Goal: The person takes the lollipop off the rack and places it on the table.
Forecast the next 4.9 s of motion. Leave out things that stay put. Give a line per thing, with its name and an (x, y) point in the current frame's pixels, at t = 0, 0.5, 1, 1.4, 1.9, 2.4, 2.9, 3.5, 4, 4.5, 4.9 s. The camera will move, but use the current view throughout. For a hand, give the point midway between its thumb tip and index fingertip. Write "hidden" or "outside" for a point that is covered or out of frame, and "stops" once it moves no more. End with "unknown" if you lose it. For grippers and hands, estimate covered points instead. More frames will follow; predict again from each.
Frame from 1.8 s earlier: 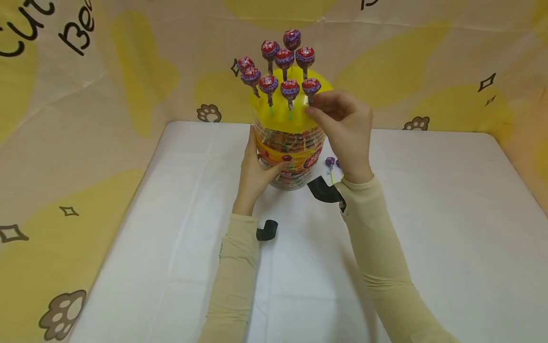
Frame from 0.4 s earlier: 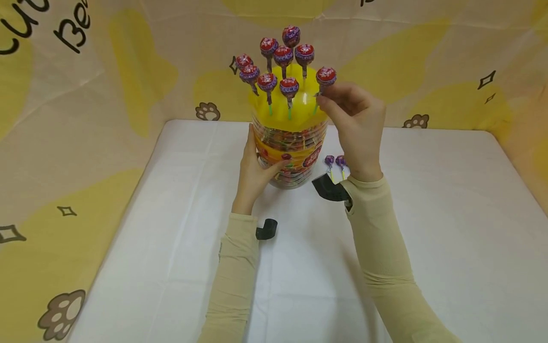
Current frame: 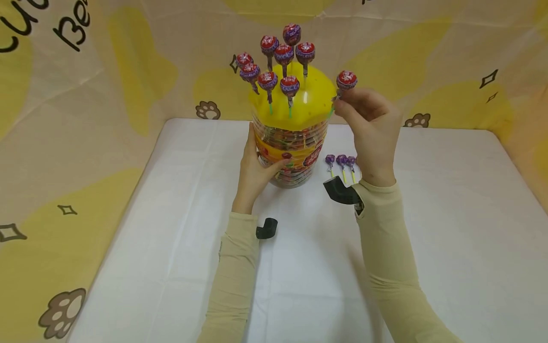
purple and red lollipop with green stick: (345, 84) (372, 101) (388, 115) (398, 124) (395, 138) (382, 151) (375, 160) (373, 162) stops
right hand: (335, 96) (359, 114) (374, 127) (384, 134) (383, 146) (376, 159) (371, 168) (371, 168) (371, 168) (371, 165) (372, 153)

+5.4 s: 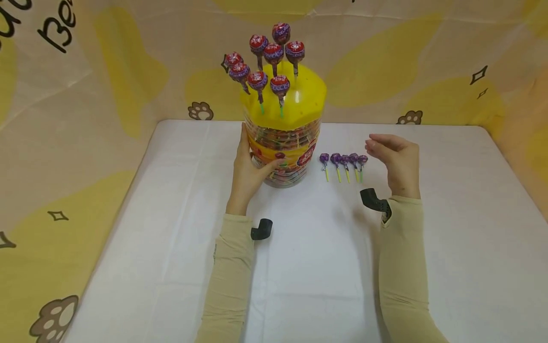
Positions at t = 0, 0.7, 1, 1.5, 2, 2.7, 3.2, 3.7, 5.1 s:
purple and red lollipop with yellow stick: (295, 55) (295, 55) (295, 55) (295, 55) (295, 55) (298, 54) (305, 48) (318, 48) (361, 102)
right hand: (367, 139) (344, 118) (322, 103) (300, 84) (295, 72) (293, 70) (295, 65) (304, 65) (347, 114)

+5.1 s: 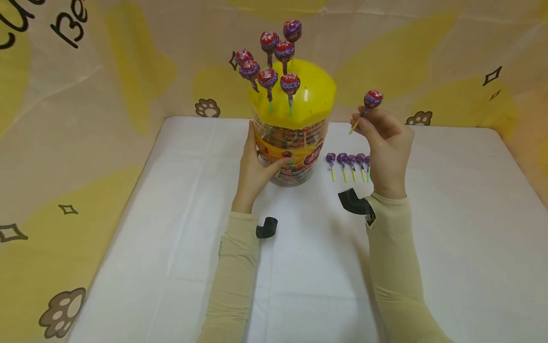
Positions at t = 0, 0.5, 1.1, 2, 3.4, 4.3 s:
purple and red lollipop with yellow stick: (372, 102) (390, 109) (393, 119) (384, 156) (380, 164) (380, 163)
right hand: (357, 114) (375, 120) (383, 130) (378, 165) (376, 172) (375, 141)

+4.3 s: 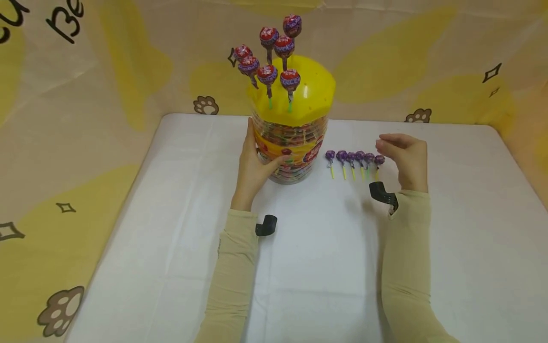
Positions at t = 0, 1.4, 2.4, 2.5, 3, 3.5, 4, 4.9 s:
purple and red lollipop with yellow stick: (292, 28) (292, 28) (302, 20) (306, 19) (336, 36) (359, 73) (384, 98) (405, 123)
right hand: (375, 139) (291, 49) (294, 37) (297, 37) (320, 52) (343, 86) (368, 108) (393, 135)

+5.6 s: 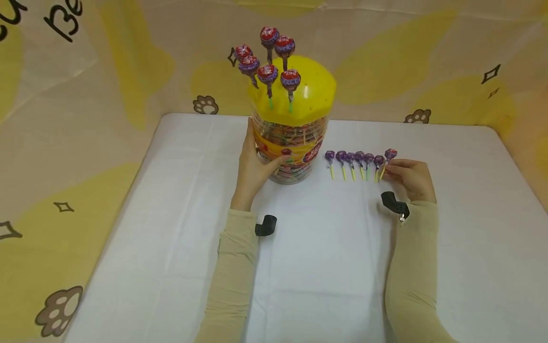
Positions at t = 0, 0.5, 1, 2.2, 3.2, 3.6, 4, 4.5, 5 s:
purple and red lollipop with green stick: (290, 83) (290, 83) (290, 83) (290, 83) (290, 83) (290, 83) (290, 83) (297, 82) (304, 73)
right hand: (385, 165) (388, 170) (386, 172) (388, 165) (346, 118) (316, 99) (297, 95) (294, 93) (300, 85)

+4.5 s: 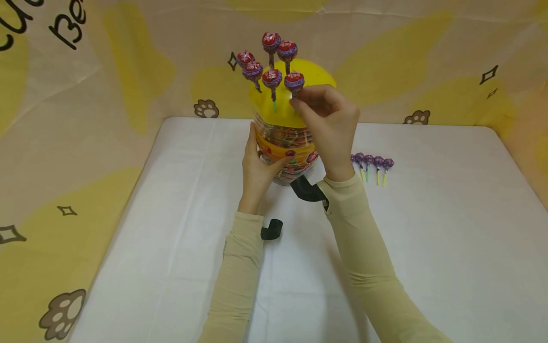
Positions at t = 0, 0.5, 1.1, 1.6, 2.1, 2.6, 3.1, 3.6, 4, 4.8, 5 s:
purple and red lollipop with green stick: (295, 86) (301, 77) (329, 89) (358, 103) (380, 118) (410, 125) (409, 139) (406, 159) (401, 165) stops
right hand: (293, 96) (298, 88) (321, 97) (346, 112) (370, 126) (398, 134) (401, 145) (400, 166) (397, 171) stops

